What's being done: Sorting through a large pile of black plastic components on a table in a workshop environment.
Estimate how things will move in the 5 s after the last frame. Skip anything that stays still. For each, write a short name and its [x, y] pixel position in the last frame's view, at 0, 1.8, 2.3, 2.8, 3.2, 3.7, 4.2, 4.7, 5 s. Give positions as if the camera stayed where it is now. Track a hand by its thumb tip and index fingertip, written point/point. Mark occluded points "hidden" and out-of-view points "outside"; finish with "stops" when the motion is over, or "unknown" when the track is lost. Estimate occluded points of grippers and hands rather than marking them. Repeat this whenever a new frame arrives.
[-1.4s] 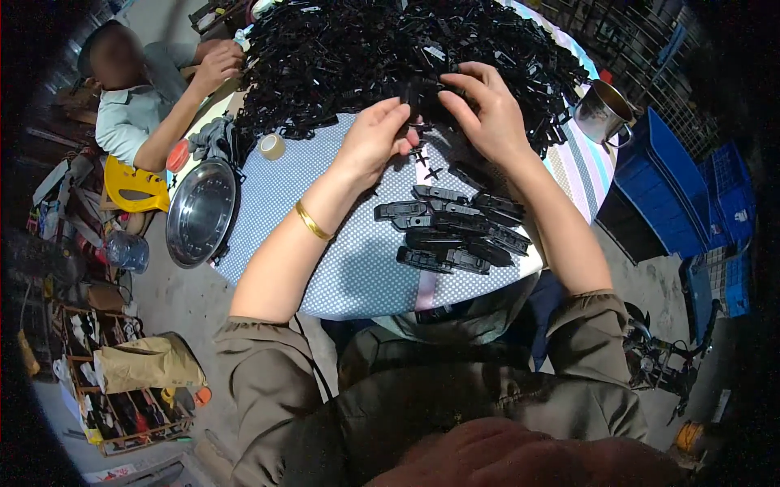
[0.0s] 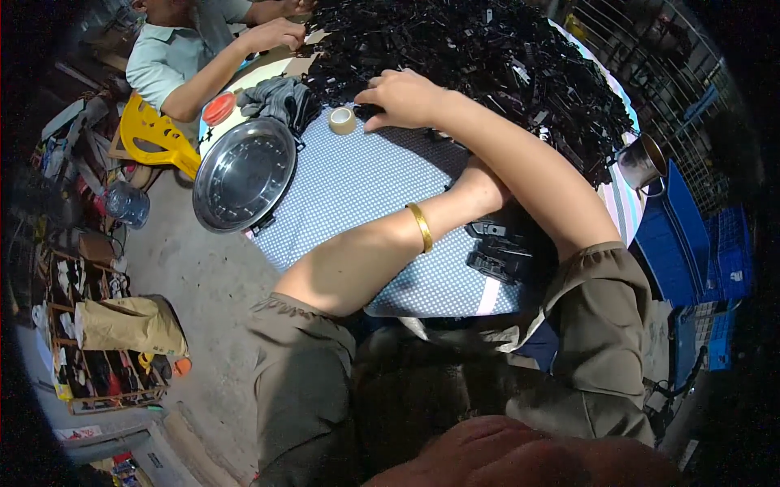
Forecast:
black plastic buckle assembly: hidden [502, 124] [505, 128] [503, 133] [510, 129] [489, 111] [498, 117] [513, 131] [497, 132]
left hand: [527, 158]/[534, 151] [493, 119]/[494, 112] [490, 122]/[497, 112] [493, 132]/[497, 119] [508, 129]/[509, 116] [474, 103]/[475, 98] [483, 110]/[483, 101] [497, 127]/[498, 114] [501, 136]/[504, 115]
right hand: [375, 123]/[365, 101] [519, 125]/[517, 107] [521, 133]/[523, 122] [520, 139]/[522, 129] [525, 134]/[530, 122] [513, 173]/[526, 134] [546, 132]/[554, 97] [523, 147]/[527, 103] [521, 153]/[516, 115]

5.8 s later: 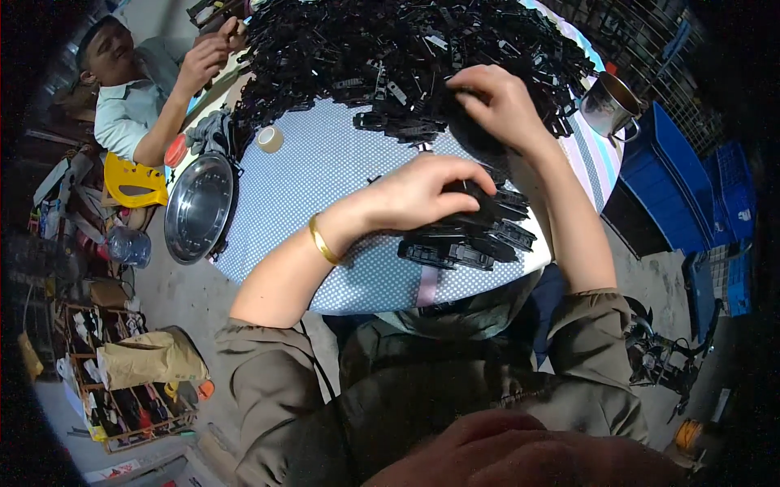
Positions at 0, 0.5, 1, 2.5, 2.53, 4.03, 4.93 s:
black plastic buckle assembly: [469, 195] [463, 213] stops
left hand: [472, 201]/[484, 184] [379, 93]/[367, 80] [379, 91]/[371, 81] [397, 84]/[396, 77] [403, 88]/[403, 80] [416, 108]/[420, 99] [409, 94]/[423, 86]
right hand: [464, 92]/[453, 78] [450, 96]/[451, 78] [473, 77]/[478, 49] [461, 87]/[452, 76] [458, 88]/[450, 73] [445, 98]/[443, 79] [447, 117]/[439, 88]

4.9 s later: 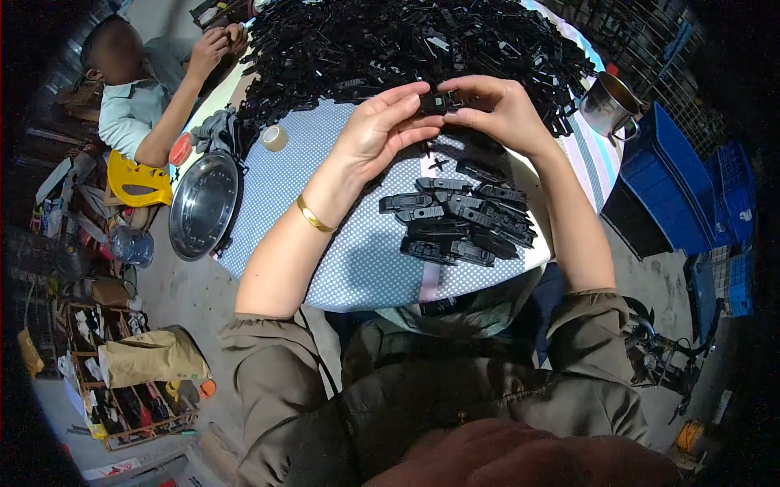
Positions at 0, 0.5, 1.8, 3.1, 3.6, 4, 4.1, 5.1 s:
black plastic buckle assembly: [436, 102] [420, 109] [400, 94] [420, 115] [419, 116] [434, 100] [436, 96] hidden
left hand: [413, 94]/[425, 86] [404, 92]/[408, 88] [393, 87]/[391, 77] [409, 104]/[422, 100] [430, 116]/[430, 108] [431, 105]/[431, 80] [426, 101]/[428, 77] [456, 179]/[466, 151]
right hand: [450, 116]/[442, 87] [452, 112]/[443, 90] [456, 123]/[456, 111] [445, 126]/[432, 105] [448, 130]/[409, 95] [452, 110]/[443, 91] [448, 104]/[444, 87] [473, 258]/[482, 165]

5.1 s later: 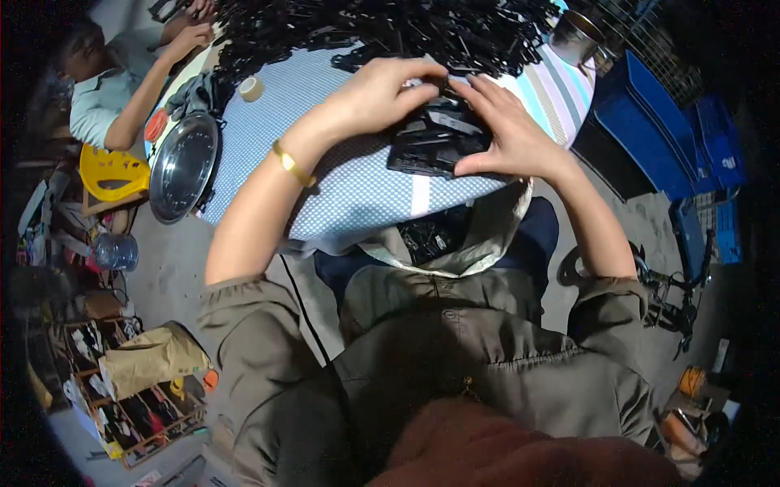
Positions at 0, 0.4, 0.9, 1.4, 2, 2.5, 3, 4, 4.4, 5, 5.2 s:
bunch of black plastic buckles: [436, 136] [452, 178] [480, 206] hidden hidden hidden hidden hidden hidden hidden hidden
left hand: [434, 97]/[441, 74] [443, 211]/[457, 134] [468, 247]/[497, 232] [452, 210]/[468, 143] [483, 259]/[508, 220] [385, 34]/[370, 15] [348, 27]/[344, 20] [395, 32]/[399, 26] [362, 35]/[362, 31] [367, 62]/[377, 29] [344, 63]/[349, 34]
right hand: [460, 173]/[458, 83] [463, 200]/[465, 121] [492, 245]/[506, 203] [524, 189]/[524, 169] [451, 44]/[471, 9] [435, 4]/outside [415, 19]/outside [403, 44]/[391, 15] [450, 1]/outside [417, 45]/[409, 32] [419, 17]/[416, 4]

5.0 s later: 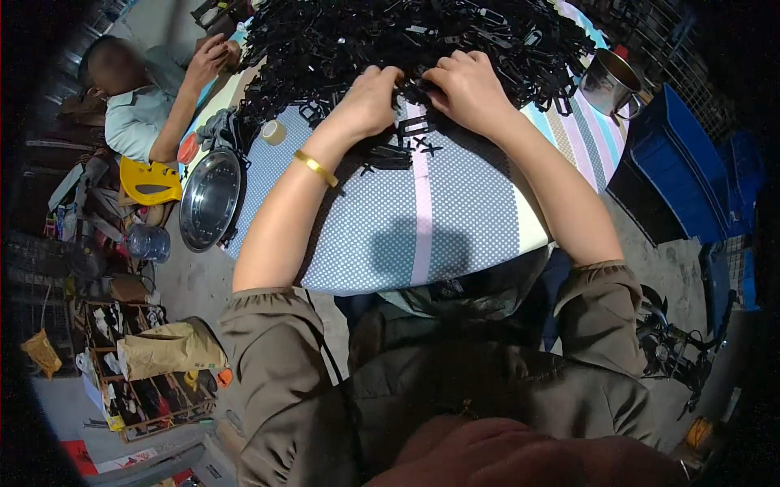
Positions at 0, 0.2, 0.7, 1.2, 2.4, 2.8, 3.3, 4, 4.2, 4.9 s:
black plastic buckle assembly: hidden hidden hidden [392, 81] [383, 71] [387, 80] [401, 91] [395, 86] [454, 164] [453, 194]
left hand: [389, 108]/[400, 72] [365, 108]/[371, 76] [405, 121]/[406, 102] [381, 74]/[380, 73] [357, 70]/[372, 63] [359, 77]/[373, 69] [381, 87]/[399, 81] [387, 84]/[390, 59] [439, 159]/[449, 133] [378, 95]/[393, 96]
right hand: [439, 92]/[432, 77] [439, 65]/[435, 49] [431, 70]/[427, 56] [423, 77]/[420, 59] [423, 81]/[413, 54] [428, 76]/[422, 39] [419, 97]/[406, 71] [421, 82]/[408, 78] [421, 79]/[405, 74] [404, 117]/[384, 101]

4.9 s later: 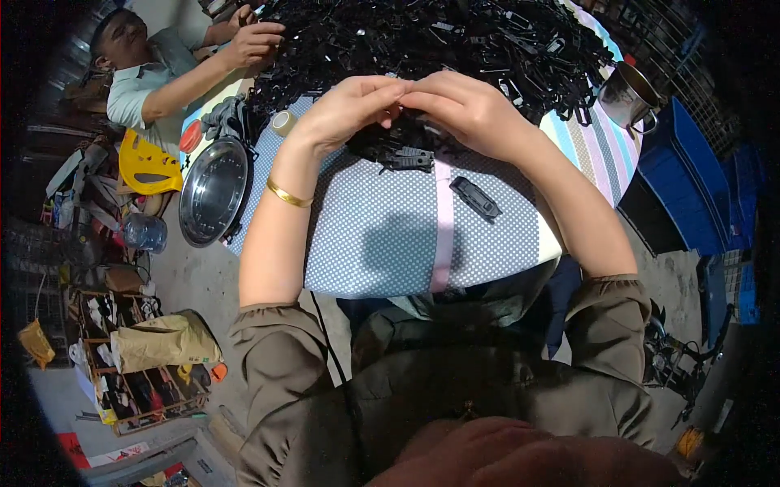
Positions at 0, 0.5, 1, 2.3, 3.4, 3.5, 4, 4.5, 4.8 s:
black plastic buckle assembly: hidden [410, 83] [411, 89] [423, 89] [418, 81] [418, 87] [454, 199] [477, 246] [477, 246]
black rectangular plastic frame: hidden hidden hidden [406, 151] [406, 151] [406, 151] [406, 151] [426, 144] [447, 157]
left hand: [403, 91]/[416, 94] [423, 99]/[419, 70] [421, 97]/[422, 77] [404, 80]/[417, 76] [412, 81]/[408, 64] [416, 80]/[415, 58] [360, 129]/[368, 97] [377, 97]/[381, 77] [387, 121]/[386, 103]
right hand: [428, 116]/[410, 98] [444, 82]/[438, 54] [440, 98]/[429, 79] [440, 75]/[435, 74] [439, 80]/[436, 65] [441, 87]/[433, 76] [467, 195]/[457, 185] [442, 142]/[440, 132] [438, 109]/[449, 110]

